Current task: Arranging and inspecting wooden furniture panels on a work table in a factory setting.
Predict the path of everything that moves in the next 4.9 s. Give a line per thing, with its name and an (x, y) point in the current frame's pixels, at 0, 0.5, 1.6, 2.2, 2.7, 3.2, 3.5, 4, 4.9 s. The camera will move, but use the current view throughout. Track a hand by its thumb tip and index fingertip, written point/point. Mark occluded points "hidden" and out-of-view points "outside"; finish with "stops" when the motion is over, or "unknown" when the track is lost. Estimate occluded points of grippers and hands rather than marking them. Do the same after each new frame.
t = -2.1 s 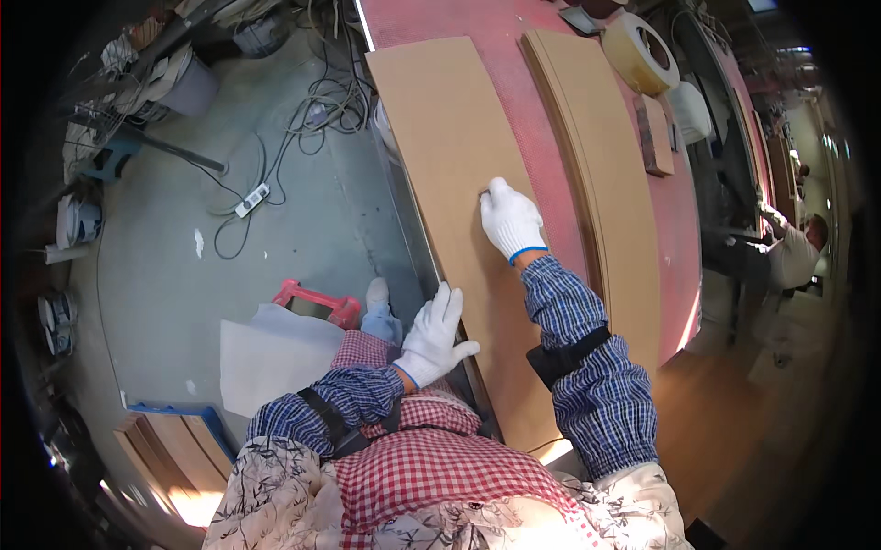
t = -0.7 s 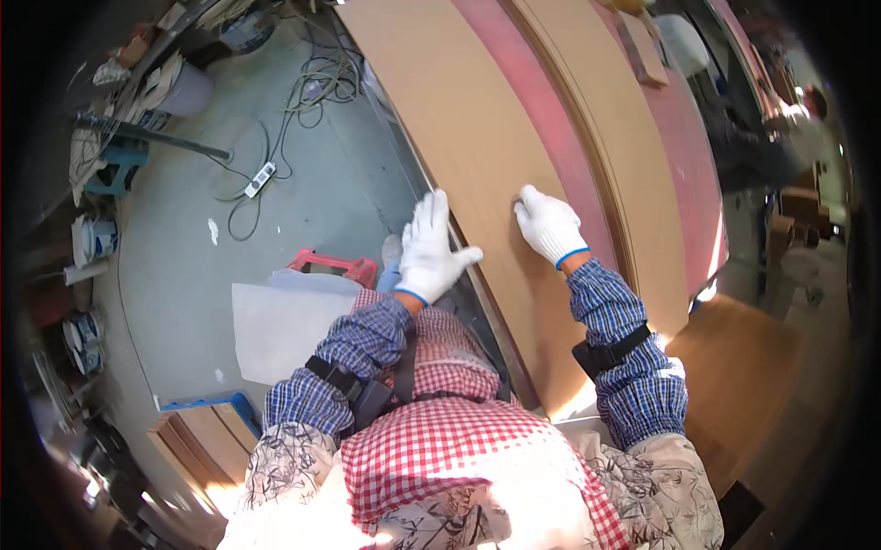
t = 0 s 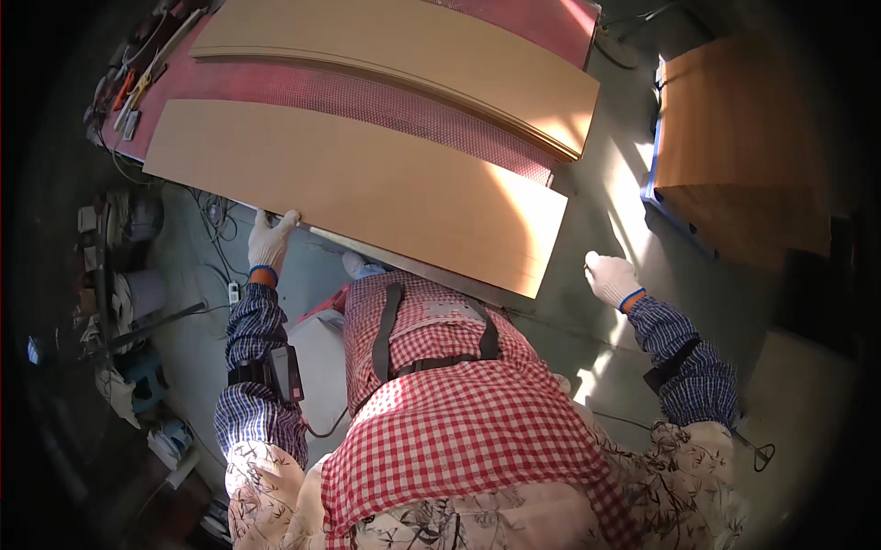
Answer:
long tan wooden panel: (351, 179) (344, 184) (297, 163) (304, 143) (303, 134) (297, 156) (326, 172) (355, 177) (339, 174)
small piece of sandpaper: hidden hidden (361, 181) hidden hidden (303, 152) (457, 203) (565, 267) (505, 245)
left hand: (293, 212)/(277, 203) (285, 217)/(276, 204) (357, 226)/(308, 214) (403, 231)/(355, 217) (409, 229)/(359, 215) (360, 224)/(314, 215) (326, 219)/(290, 213) (299, 216)/(266, 205) (302, 216)/(275, 204)
right hand: (591, 271)/(594, 267) (542, 269)/(541, 264) (364, 184)/(376, 180) (212, 127)/(223, 118) (176, 112)/(185, 105) (304, 154)/(312, 146) (463, 211)/(465, 203) (570, 274)/(571, 269) (507, 248)/(515, 245)

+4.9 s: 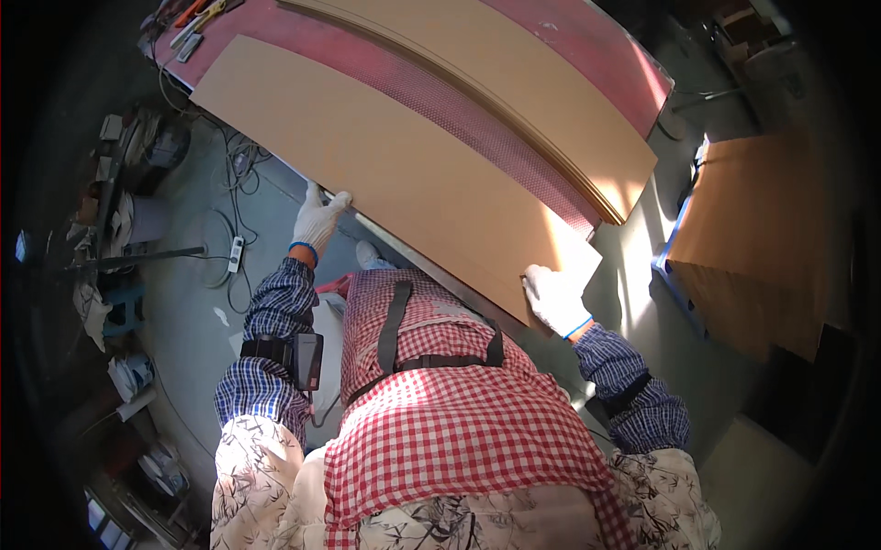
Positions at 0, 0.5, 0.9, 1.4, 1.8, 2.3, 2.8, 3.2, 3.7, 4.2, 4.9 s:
long tan wooden panel: (392, 165) (346, 133) (359, 145) (400, 170) (397, 168) (387, 158) (374, 141) (361, 124) (358, 110) (362, 123) (412, 170)
small piece of sandpaper: (524, 278) (497, 230) (470, 187) (561, 315) (552, 319) (498, 279) (396, 194) (305, 130) (237, 77) (272, 94) hidden
left hand: (346, 194)/(320, 173) (364, 199)/(328, 178) (361, 195)/(330, 177) (340, 187)/(318, 172) (337, 185)/(320, 171) (338, 191)/(320, 176) (390, 206)/(360, 196) (416, 228)/(367, 215) (438, 230)/(389, 218) (428, 226)/(383, 215) (360, 197)/(343, 198)
right hand: (526, 281)/(533, 280) (371, 159)/(381, 155) (471, 195)/(476, 187) (562, 325)/(565, 319) (551, 327)/(553, 323) (502, 287)/(507, 284) (400, 199)/(408, 195) (309, 131)/(317, 124) (239, 76)/(246, 70) (272, 93)/(280, 88) (564, 331)/(567, 330)

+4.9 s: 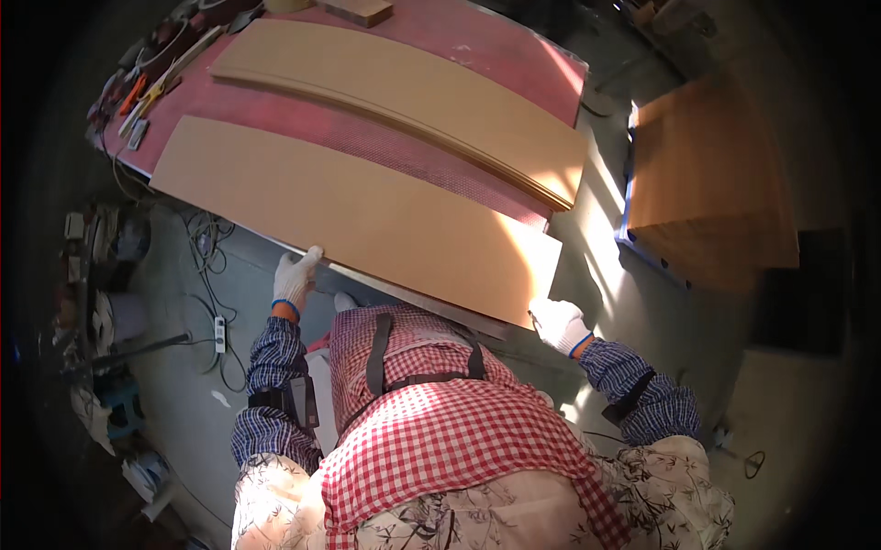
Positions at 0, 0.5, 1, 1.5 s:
long tan wooden panel: (358, 213) (359, 218) (314, 202) (309, 200)
left hand: (318, 249)/(303, 254) (301, 243)/(297, 256) (320, 248)/(324, 263) (330, 253)/(326, 261)
right hand: (535, 318)/(538, 316) (523, 280)/(527, 276) (424, 208)/(430, 203) (432, 218)/(440, 205)

